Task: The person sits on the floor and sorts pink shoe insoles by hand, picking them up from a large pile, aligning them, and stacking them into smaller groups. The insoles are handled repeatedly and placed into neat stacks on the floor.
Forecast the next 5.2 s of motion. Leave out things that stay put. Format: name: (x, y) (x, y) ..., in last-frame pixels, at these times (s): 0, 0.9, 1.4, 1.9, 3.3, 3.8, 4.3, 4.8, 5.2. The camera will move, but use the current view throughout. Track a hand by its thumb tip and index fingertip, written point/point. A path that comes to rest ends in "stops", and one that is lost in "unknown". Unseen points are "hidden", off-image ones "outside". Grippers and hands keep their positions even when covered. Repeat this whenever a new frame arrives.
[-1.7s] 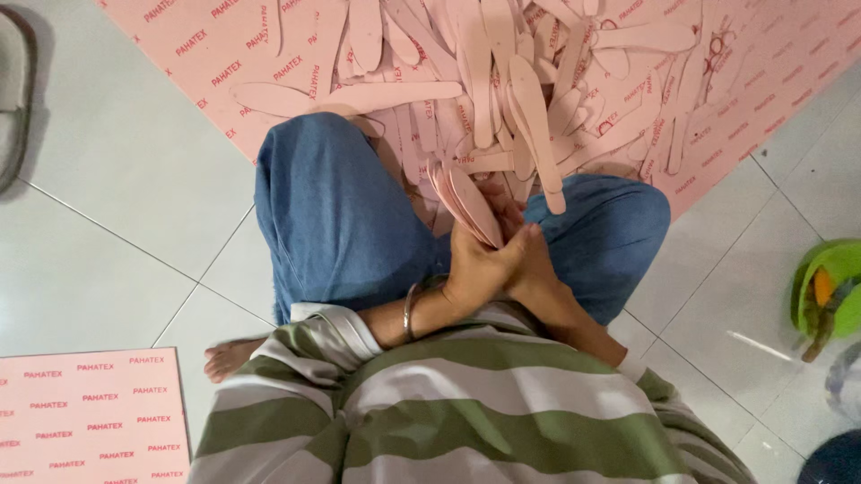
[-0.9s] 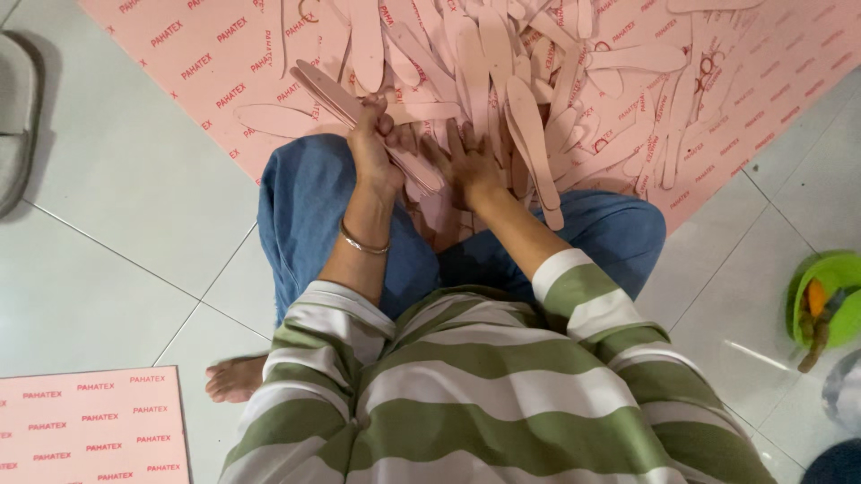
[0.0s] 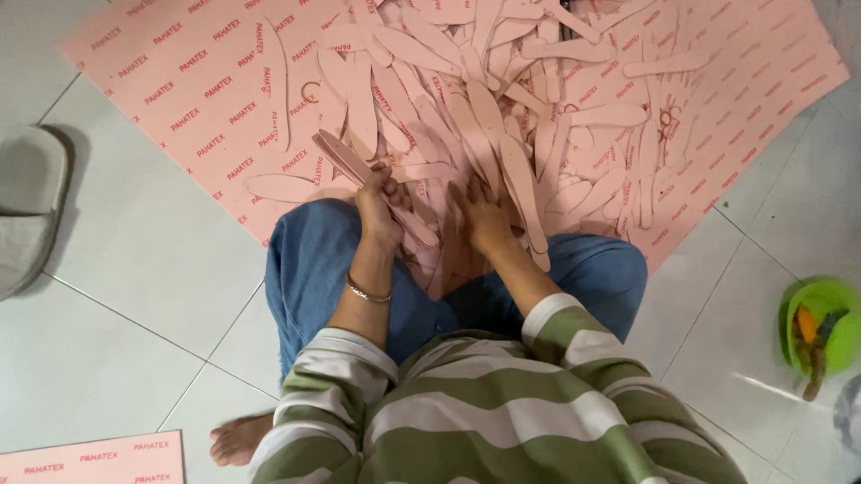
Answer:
stack of pink insoles: (377, 188) (470, 445) (368, 123) (359, 126) (365, 135) (365, 129) (470, 186) (466, 269) (504, 313)
small bunch of pink insoles: hidden hidden hidden hidden hidden outside (503, 194) (518, 317) (546, 368)
left hand: (387, 165)/(383, 162) outside (393, 107)/(386, 94) (380, 111)/(375, 102) (385, 126)/(381, 120) (386, 112)/(388, 109) (502, 215)/(481, 173) (498, 279)/(494, 259) (521, 332)/(525, 303)
right hand: (463, 228)/(446, 178) (469, 242)/(451, 192) (470, 253)/(458, 208) (442, 91)/(469, 32) outside outside (503, 178)/(504, 169) (519, 311)/(514, 275) (542, 347)/(563, 318)

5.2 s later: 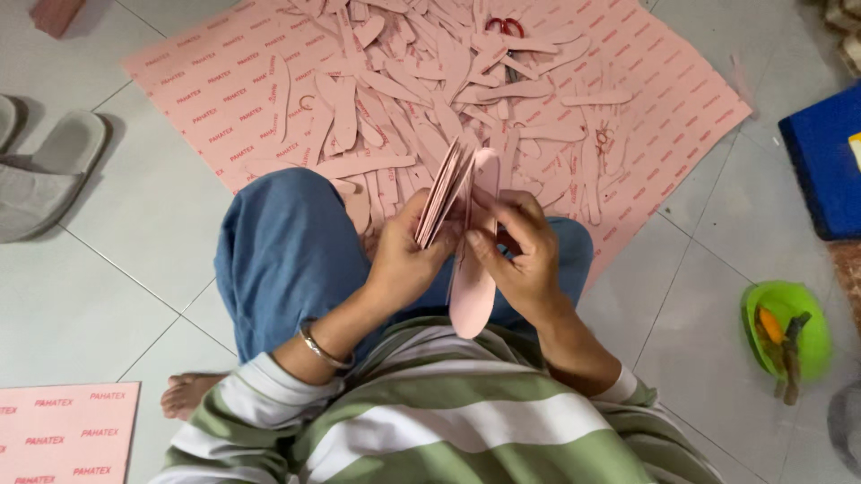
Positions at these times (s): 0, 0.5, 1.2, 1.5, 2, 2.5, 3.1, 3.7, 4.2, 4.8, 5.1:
stack of pink insoles: (443, 208) (417, 164) (480, 79) (438, 87) (405, 130) (395, 139) (391, 134) (397, 134) (384, 131) (393, 130) (385, 136)
small bunch of pink insoles: (476, 245) (514, 168) (557, 114) (470, 106) (431, 147) (420, 139) (413, 138) (439, 123) (451, 105) hidden hidden
left hand: (458, 226)/(459, 199) (543, 65)/(544, 75) (528, 67)/(535, 60) (466, 88)/(467, 89) (421, 117)/(421, 129) (412, 129)/(410, 140) (398, 114)/(416, 129) (423, 134)/(424, 135) (388, 113)/(403, 125) (403, 125)/(414, 131) (404, 123)/(401, 124)
right hand: (473, 229)/(483, 190) (543, 124)/(592, 43) (595, 76)/(586, 45) (485, 75)/(480, 59) (432, 117)/(425, 111) (418, 154)/(424, 122) (406, 153)/(415, 118) (444, 126)/(445, 118) (449, 121)/(450, 103) (407, 173)/(413, 126) (406, 177)/(414, 148)

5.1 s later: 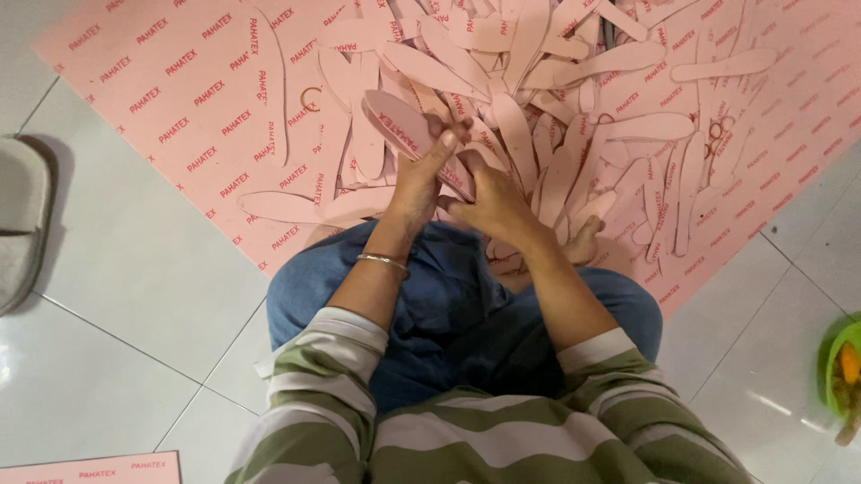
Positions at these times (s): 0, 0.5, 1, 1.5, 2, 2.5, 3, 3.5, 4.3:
stack of pink insoles: (420, 144) (418, 146) (390, 200) (393, 397) (476, 236) (406, 156) (437, 128) (468, 150) (451, 147)
left hand: (450, 136)/(443, 126) (443, 135)/(428, 115) (440, 224)/(446, 193) (431, 405)/(458, 391) (511, 225)/(519, 214) (427, 134)/(415, 132) (459, 143)/(476, 130) (476, 157)/(487, 150) (468, 151)/(478, 144)
right hand: (447, 201)/(459, 155) (447, 194)/(458, 175) (462, 264)/(446, 188) (460, 206)/(454, 163) (510, 170)/(494, 139) (438, 210)/(451, 184) (455, 186)/(472, 167) (491, 150)/(491, 130) (519, 136)/(512, 128)

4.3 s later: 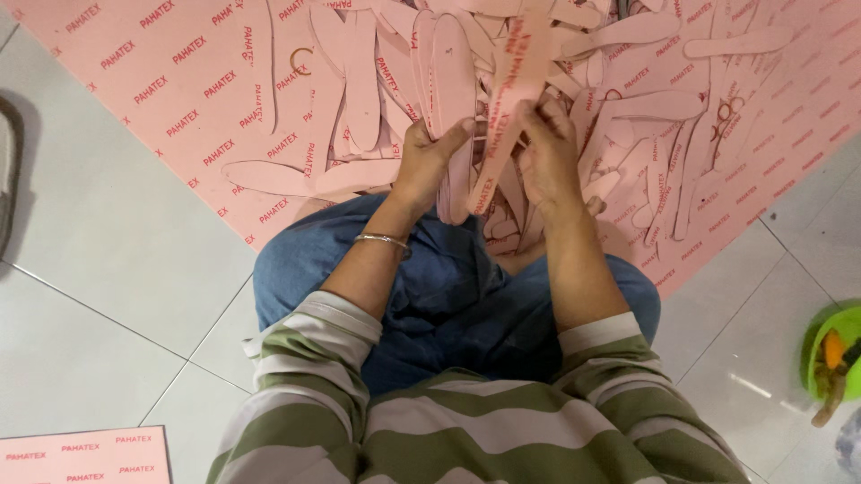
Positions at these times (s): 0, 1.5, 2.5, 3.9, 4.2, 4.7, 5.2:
stack of pink insoles: (451, 118) (451, 119) (438, 120) (472, 123) (546, 82) (475, 148) (403, 133)
left hand: (468, 123)/(479, 116) (458, 108)/(467, 100) (460, 119)/(468, 111) (459, 116)/(468, 115) (453, 128)/(399, 88) (490, 133)/(484, 118) (394, 85)/(411, 68)
right hand: (524, 107)/(516, 99) (503, 126)/(498, 115) (492, 131)/(486, 117) (496, 134)/(488, 119) (533, 111)/(543, 88) (484, 135)/(486, 97) (456, 184)/(480, 90)

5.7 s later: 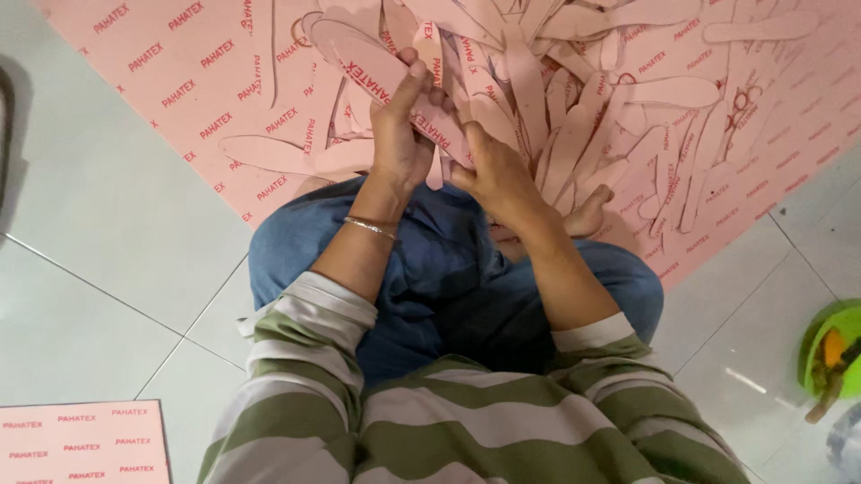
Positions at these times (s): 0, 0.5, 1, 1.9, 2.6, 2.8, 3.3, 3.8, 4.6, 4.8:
stack of pink insoles: (393, 91) (451, 167) (477, 131) (143, 228) (156, 238) stops
plain pink insole: hidden hidden hidden hidden (540, 167) (537, 173) (545, 152) (649, 140) (637, 147) (589, 147)
pink insole with PAHATEX print: hidden hidden hidden hidden hidden hidden hidden (501, 143) (447, 117) (446, 95)
left hand: (416, 67)/(415, 56) (491, 171)/(489, 174) (493, 157)/(473, 87) (169, 201)/(99, 199) (446, 202)/(461, 193) (488, 227)/(486, 228) (506, 228)/(517, 229) (499, 219)/(531, 193) (485, 129)/(504, 115) (493, 117)/(501, 66)
right hand: (448, 168)/(462, 132) (502, 120)/(504, 64) (497, 102)/(533, 51) (479, 153)/(492, 113) (547, 152)/(560, 139) (540, 156)/(552, 143) (551, 141)/(560, 124) (739, 99)/(735, 106) (683, 107)/(714, 65) (648, 110)/(659, 82)

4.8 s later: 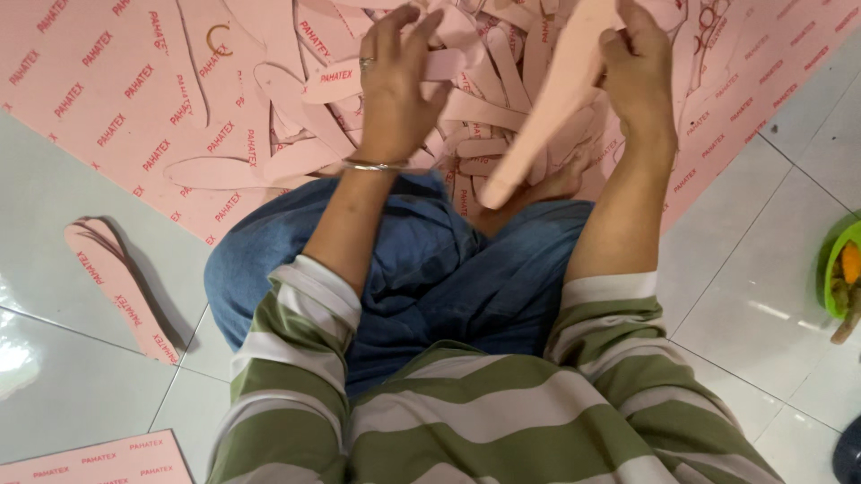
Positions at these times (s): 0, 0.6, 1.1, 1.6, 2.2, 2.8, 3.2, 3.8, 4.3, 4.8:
plain pink insole: (553, 98) (501, 70) (503, 36) (490, 59) (476, 40) (512, 26) (538, 15) stops
pink insole with PAHATEX print: (383, 74) (355, 62) (355, 62) (355, 62) (355, 62) (355, 62) (355, 62) (355, 62) (355, 62) hidden
plain pink insole: hidden hidden hidden hidden outside (413, 109) (280, 44) (286, 85) (307, 96) (366, 100)
left hand: (440, 87)/(433, 28) (508, 178)/(506, 164) (489, 138)/(491, 125) (471, 148)/(471, 151) (476, 72)/(482, 31) (417, 158)/(372, 43) (307, 41)/(322, 33) (272, 28)/(281, 29) (295, 30)/(302, 35) (419, 95)/(410, 88)
right hand: (609, 44)/(615, 9) (505, 140)/(542, 64) (509, 125)/(526, 66) outside outside (450, 90)/(448, 73) (463, 189)/(418, 144) (480, 136)/(499, 99) (455, 107)/(481, 52) (444, 111)/(442, 85)

